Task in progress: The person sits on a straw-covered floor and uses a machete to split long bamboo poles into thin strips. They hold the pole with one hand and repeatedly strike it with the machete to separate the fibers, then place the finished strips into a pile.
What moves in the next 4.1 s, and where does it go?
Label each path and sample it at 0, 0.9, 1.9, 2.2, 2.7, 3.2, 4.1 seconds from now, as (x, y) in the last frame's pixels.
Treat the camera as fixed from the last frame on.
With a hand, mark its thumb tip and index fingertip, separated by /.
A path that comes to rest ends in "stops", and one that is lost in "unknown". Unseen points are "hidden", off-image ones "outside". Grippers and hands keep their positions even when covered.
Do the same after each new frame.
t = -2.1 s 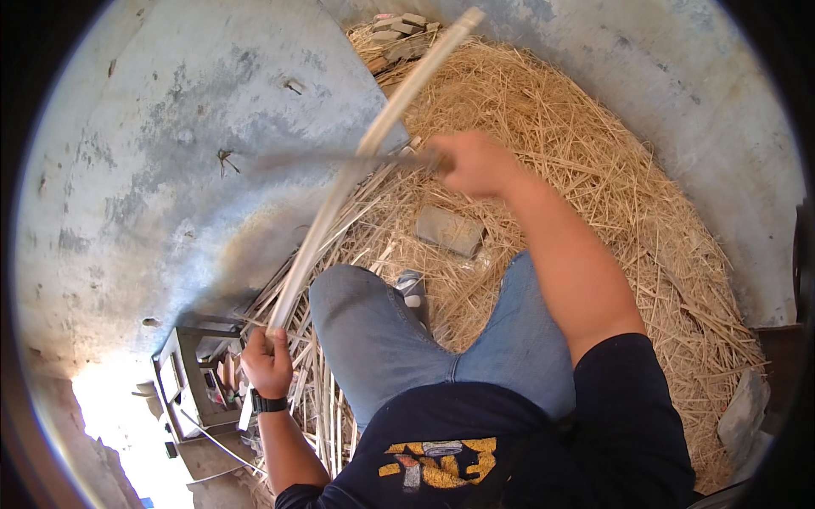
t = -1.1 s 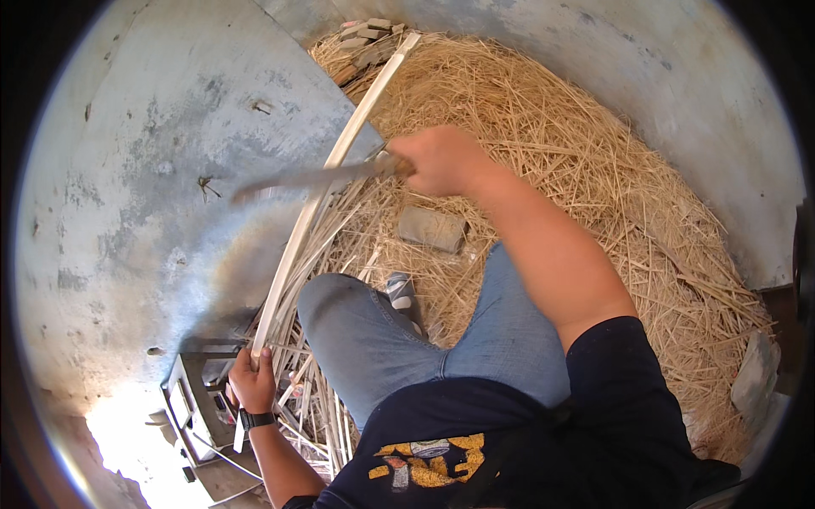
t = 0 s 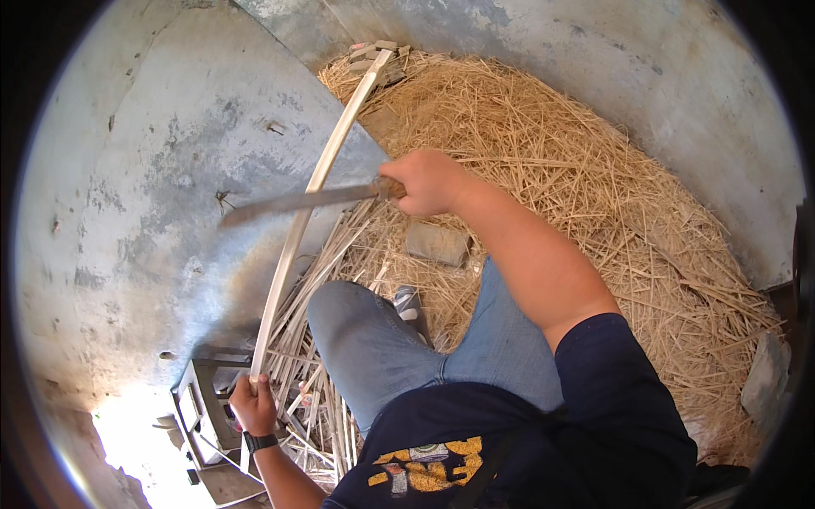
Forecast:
machete with wooden handle: (316, 199) (357, 129) (365, 107) (331, 257) (327, 240) (333, 179) (396, 118)
pale thin bamboo strip: (303, 214) (317, 216) (316, 202) (338, 217) (332, 223) (321, 212) (327, 218)
left hand: (261, 373)/(259, 390) (290, 348)/(276, 364) (294, 339)/(281, 355) (305, 334)/(284, 354) (300, 339)/(284, 357) (297, 340)/(279, 360) (278, 352)/(268, 366)
right hand: (405, 194)/(387, 181) (413, 180)/(400, 164) (416, 157)/(420, 150) (395, 220)/(392, 209) (403, 216)/(393, 204) (412, 188)/(403, 173) (421, 167)/(412, 150)

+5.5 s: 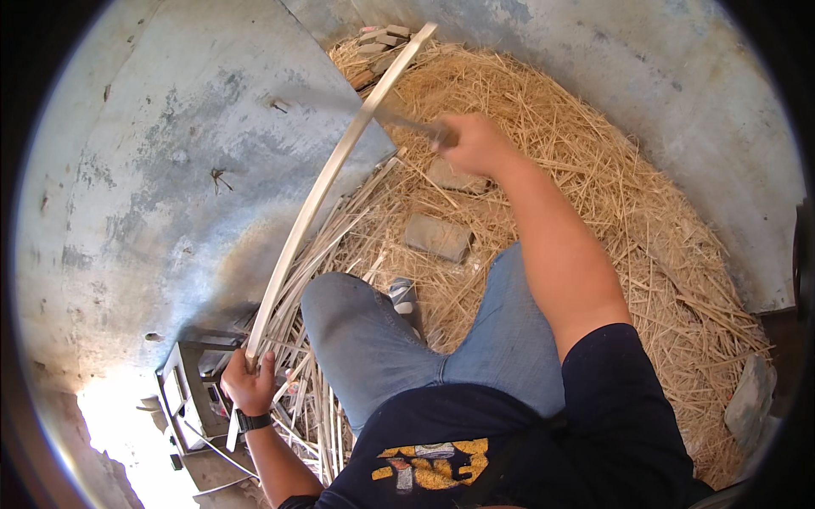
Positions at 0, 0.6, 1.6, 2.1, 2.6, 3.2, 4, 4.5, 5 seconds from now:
machete with wooden handle: (379, 115) (342, 188) (506, 99) (495, 100) (488, 104) (511, 105) (537, 119) (529, 117) (508, 107)
pale thin bamboo strip: (318, 193) (339, 222) (265, 370) (296, 477) (293, 503) hidden hidden hidden hidden
long tan bamboo slat: hidden hidden hidden (319, 410) (319, 410) (319, 410) (338, 396) (302, 376) (204, 358)
left hand: (271, 353)/(255, 367) (303, 338)/(277, 348) (300, 441)/(305, 454) (342, 502)/outside outside (364, 456)/(353, 462) (354, 399)/(340, 400) (317, 381)/(312, 377) (185, 342)/(200, 331)
right hand: (438, 159)/(429, 143) (418, 188)/(412, 179) (497, 128)/(506, 134) (489, 124)/(498, 129) (478, 120)/(487, 125) (503, 121)/(508, 127) (526, 130)/(531, 136) (516, 128)/(522, 133) (497, 125)/(503, 131)

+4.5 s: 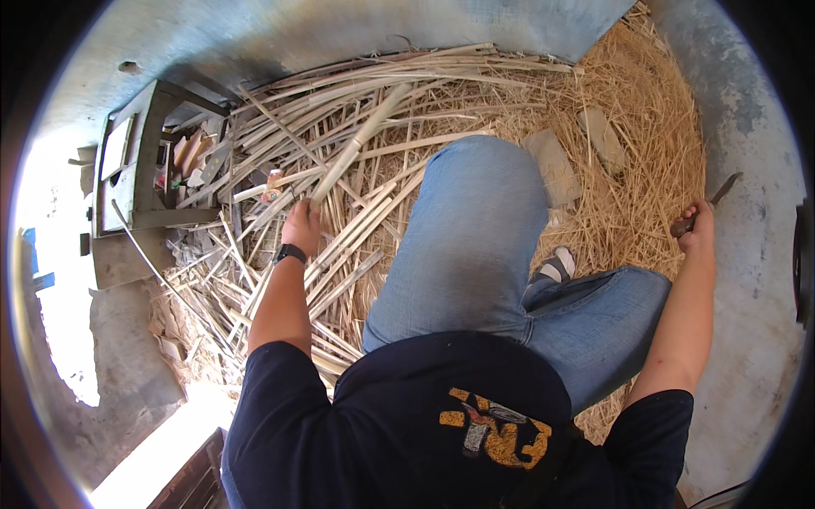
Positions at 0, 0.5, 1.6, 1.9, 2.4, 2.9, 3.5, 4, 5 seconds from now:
machete with wooden handle: (709, 205) (714, 190) (707, 187) (701, 181) (694, 148) (566, 132) (589, 85) (547, 62) (560, 66)
long tan bamboo slat: (313, 204) (206, 131) (621, 60) (617, 58) outside outside outside outside outside
left hand: (314, 209)/(308, 199) (180, 84)/(220, 73) outside outside unknown
right hand: (695, 194)/(695, 203) (695, 182)/(695, 192) (686, 187)/(684, 201) (682, 180)/(683, 197) (678, 171)/(675, 183) (540, 175)/(545, 165) (563, 163)/(559, 144) (531, 153)/(537, 139) (537, 155)/(535, 137)

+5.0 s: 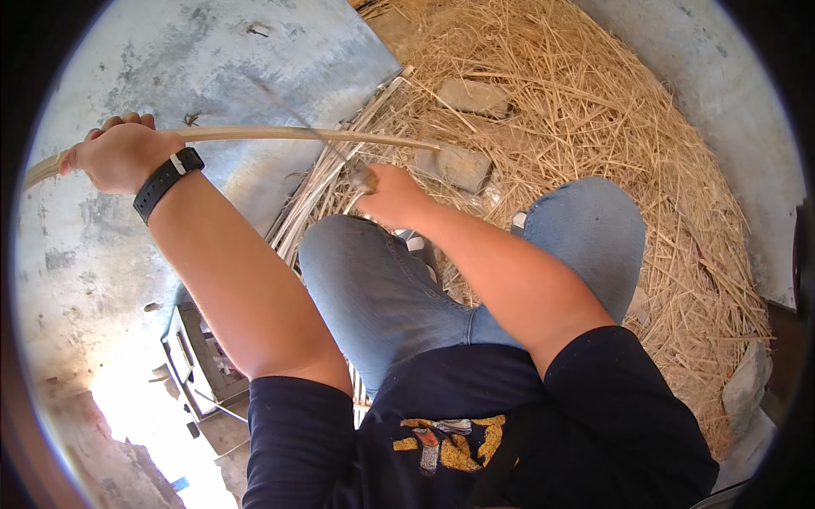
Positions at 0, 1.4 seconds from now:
machete with wooden handle: (318, 136) (347, 114)
long tan bamboo slat: (229, 132) (215, 123)
right hand: (363, 202)/(364, 187) (372, 174)/(384, 156)

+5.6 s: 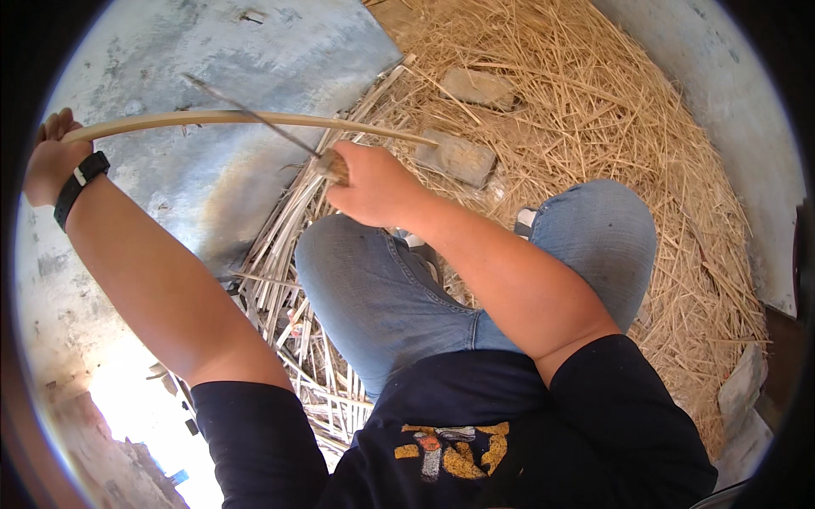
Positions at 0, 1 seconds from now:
machete with wooden handle: (274, 127) (363, 123)
right hand: (341, 192)/(340, 166) (382, 183)/(389, 171)

